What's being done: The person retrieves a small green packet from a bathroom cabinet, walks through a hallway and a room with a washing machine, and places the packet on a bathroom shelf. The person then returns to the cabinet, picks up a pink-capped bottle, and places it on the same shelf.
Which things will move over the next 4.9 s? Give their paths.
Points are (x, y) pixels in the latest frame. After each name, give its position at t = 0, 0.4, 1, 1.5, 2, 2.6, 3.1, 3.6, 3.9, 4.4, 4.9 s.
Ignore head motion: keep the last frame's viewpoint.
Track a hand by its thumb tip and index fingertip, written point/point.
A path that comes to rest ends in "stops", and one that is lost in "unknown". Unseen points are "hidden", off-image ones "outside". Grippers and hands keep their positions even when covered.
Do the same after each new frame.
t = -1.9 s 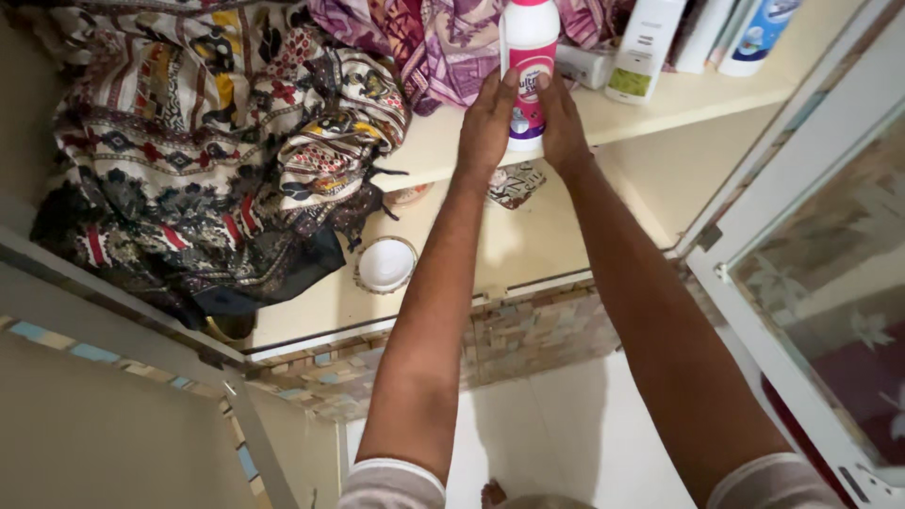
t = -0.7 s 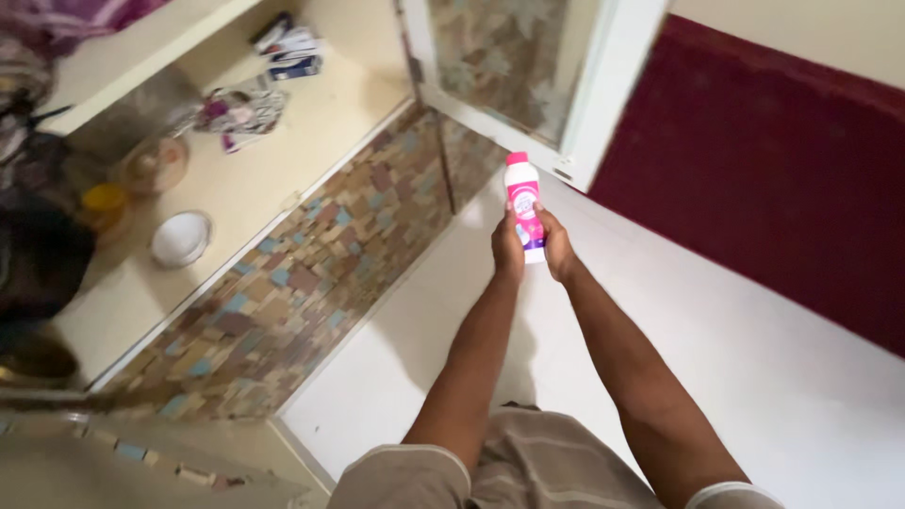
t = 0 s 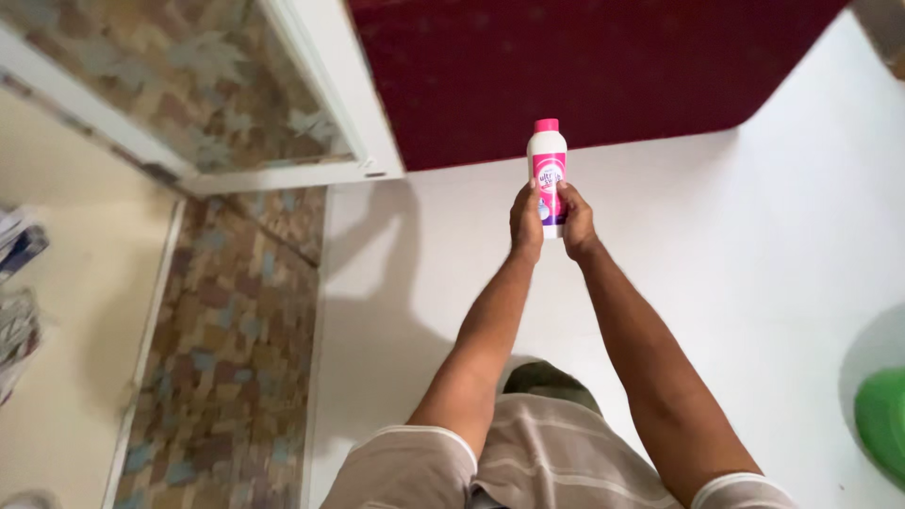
white bottle with pink cap and label: (549, 178) (650, 159) (818, 137) (859, 80) (888, 30) outside outside outside outside outside outside
left hand: (531, 183)/(537, 180) (639, 156)/(641, 159) (818, 129)/(800, 141) (853, 67)/(843, 87) (880, 15)/(870, 41) outside outside outside outside outside outside
right hand: (563, 183)/(545, 187) (669, 163)/(643, 168) (826, 138)/(794, 155) (872, 73)/(836, 103) (896, 23)/(860, 53) outside outside outside outside outside outside

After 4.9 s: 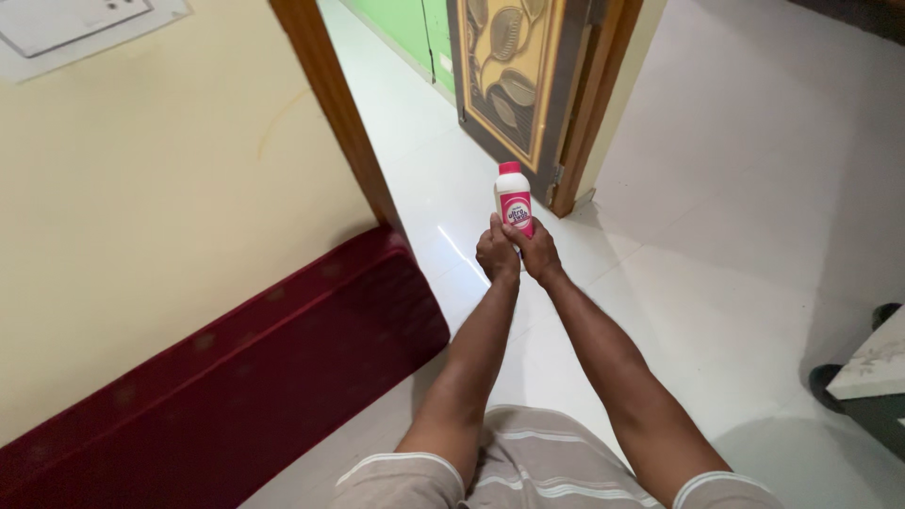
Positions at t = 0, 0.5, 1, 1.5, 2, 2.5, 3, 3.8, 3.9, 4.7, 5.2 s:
white bottle with pink cap and label: (515, 209) (527, 195) (517, 132) (476, 94) (464, 63) (461, 41) (409, 30) (372, 2) outside outside outside
left hand: (492, 215)/(507, 233) (514, 195)/(524, 215) (500, 133)/(513, 146) (464, 112)/(468, 108) (452, 69)/(460, 81) (457, 41)/(460, 53) (409, 28)/(408, 43) (386, 24)/(359, 15) (388, 20)/(358, 6) outside outside
right hand: (507, 225)/(512, 226) (533, 196)/(528, 207) (527, 134)/(516, 137) (483, 83)/(477, 96) (467, 56)/(463, 74) (459, 41)/(464, 52) (416, 25)/(413, 35) outside outside outside outside

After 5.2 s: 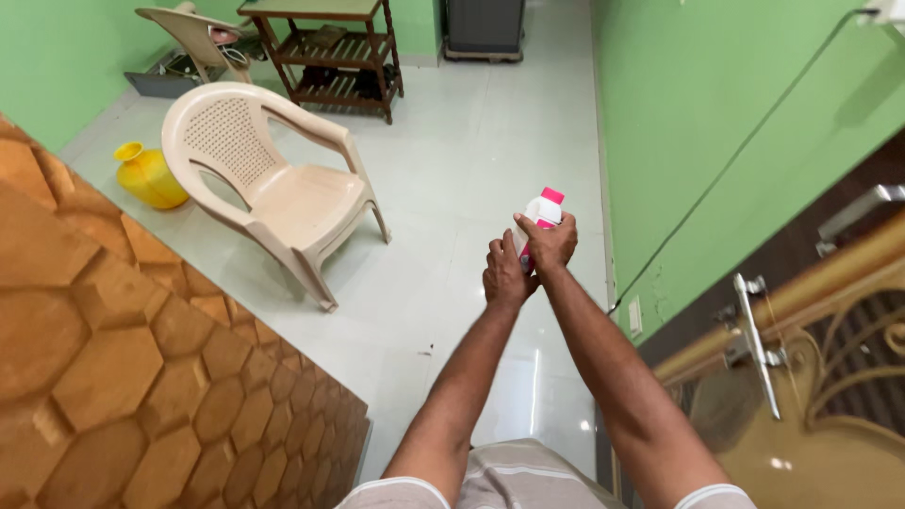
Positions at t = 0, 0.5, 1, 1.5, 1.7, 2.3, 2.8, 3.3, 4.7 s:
white bottle with pink cap and label: (536, 232) (475, 149) (512, 124) (546, 99) (537, 100) (526, 70) (509, 52) (527, 46) (521, 10)
left hand: (543, 277)/(505, 231) (497, 175)/(466, 163) (515, 147)/(495, 124) (543, 113)/(525, 103) (524, 109)/(527, 108) (509, 72)/(520, 84) (491, 52)/(507, 66) (517, 39)/(525, 60) (513, 8)/(514, 26)
right hand: (516, 216)/(554, 214) (491, 146)/(489, 156) (523, 117)/(509, 127) (564, 82)/(544, 88) (561, 82)/(545, 90) (520, 62)/(535, 62) (518, 34)/(509, 46) (528, 30)/(523, 42) outside/(516, 19)

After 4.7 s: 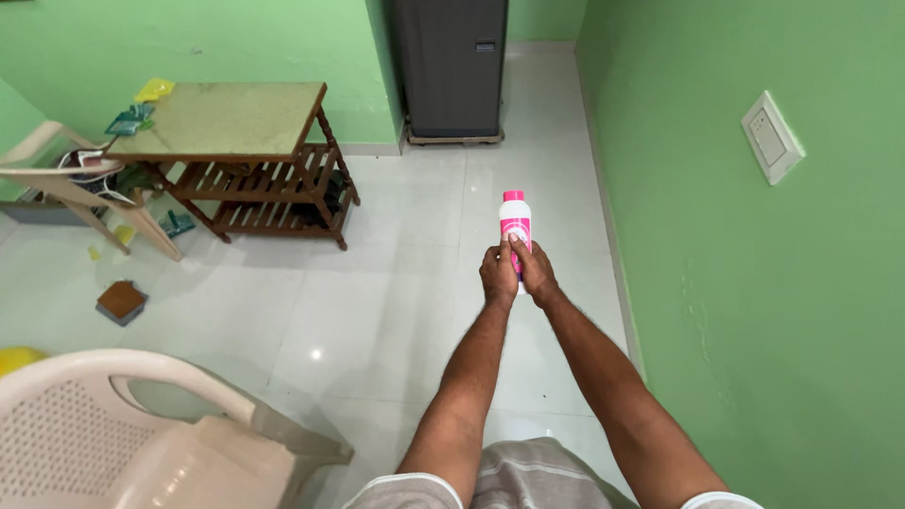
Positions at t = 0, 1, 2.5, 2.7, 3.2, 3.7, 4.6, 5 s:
white bottle with pink cap and label: (518, 239) (530, 155) (493, 79) (484, 82) (486, 72) (546, 48) (556, 5) outside
left hand: (505, 239)/(508, 250) (522, 148)/(513, 149) (484, 68)/(482, 74) (474, 70)/(473, 78) (479, 59)/(476, 67) (542, 35)/(534, 44) outside/(546, 5) outside
right hand: (514, 235)/(511, 250) (536, 148)/(532, 144) (497, 81)/(494, 79) (489, 88)/(486, 81) (493, 82)/(488, 72) (550, 55)/(545, 49) outside/(556, 6) (532, 2)/outside

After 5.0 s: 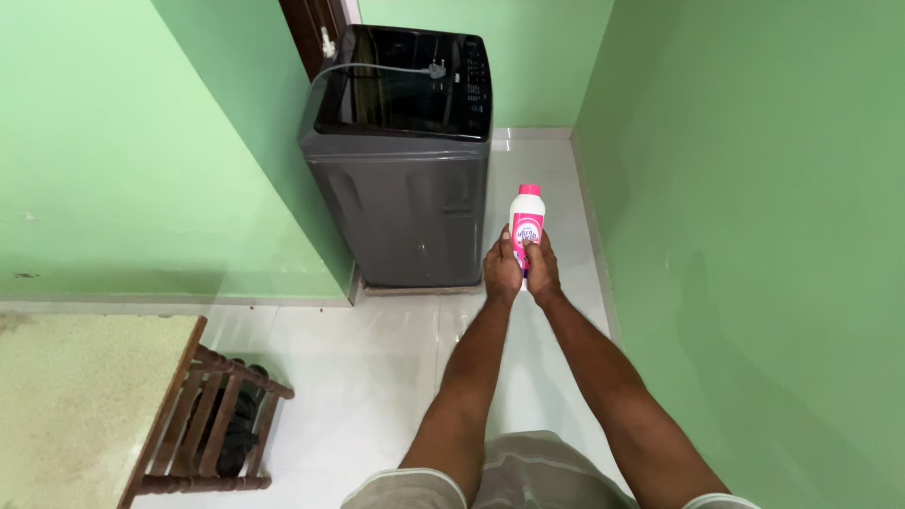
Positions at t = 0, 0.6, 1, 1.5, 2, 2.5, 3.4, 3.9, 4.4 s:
white bottle with pink cap and label: (526, 235) (525, 206) (561, 173) (608, 157) (620, 144) (622, 125) (573, 76) (568, 51) (578, 50)
left hand: (505, 235)/(509, 227) (509, 210)/(512, 203) (554, 169)/(549, 172) (591, 154)/(594, 162) (612, 141)/(608, 140) (607, 138)/(601, 130) (571, 85)/(557, 75) (588, 54)/(563, 50) (586, 53)/(582, 53)
right hand: (529, 244)/(529, 225) (527, 211)/(525, 198) (562, 172)/(559, 165) (608, 160)/(604, 151) (616, 151)/(613, 140) (628, 123)/(626, 117) (589, 54)/(573, 65) (584, 34)/(573, 47) (582, 32)/(569, 45)

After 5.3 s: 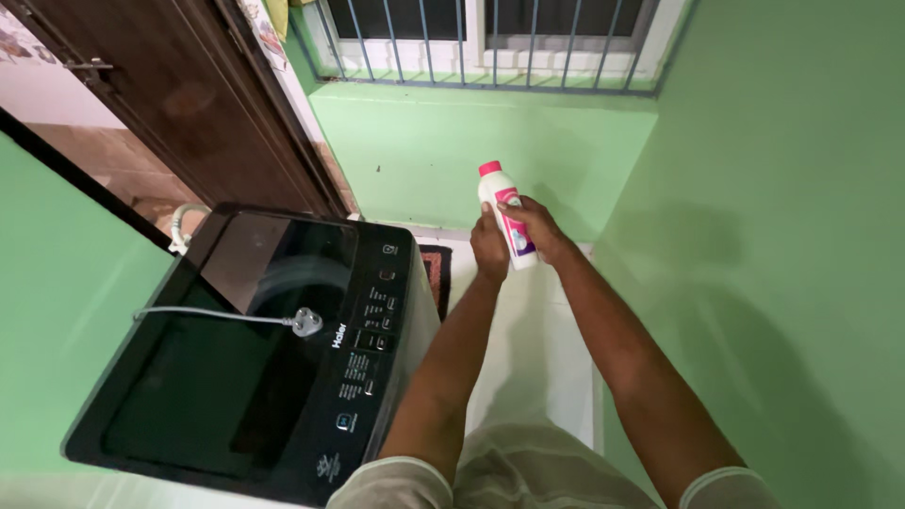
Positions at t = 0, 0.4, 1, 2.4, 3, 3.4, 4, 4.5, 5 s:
white bottle with pink cap and label: (506, 215) (488, 197) (507, 143) (393, 93) (345, 112) (338, 107) (312, 109) (243, 102) (203, 113)
left hand: (483, 207)/(504, 216) (467, 190)/(484, 196) (516, 166)/(503, 139) (410, 105)/(379, 93) (366, 115)/(337, 112) (360, 114)/(330, 114) (332, 109)/(308, 113) (266, 105)/(240, 110) (227, 114)/(197, 121)
right hand: (502, 205)/(499, 204) (481, 191)/(481, 181) (500, 140)/(511, 131) (396, 104)/(388, 107) (351, 118)/(342, 125) (345, 109)/(336, 119) (317, 110)/(310, 123) (248, 104)/(242, 115) (210, 112)/(203, 124)

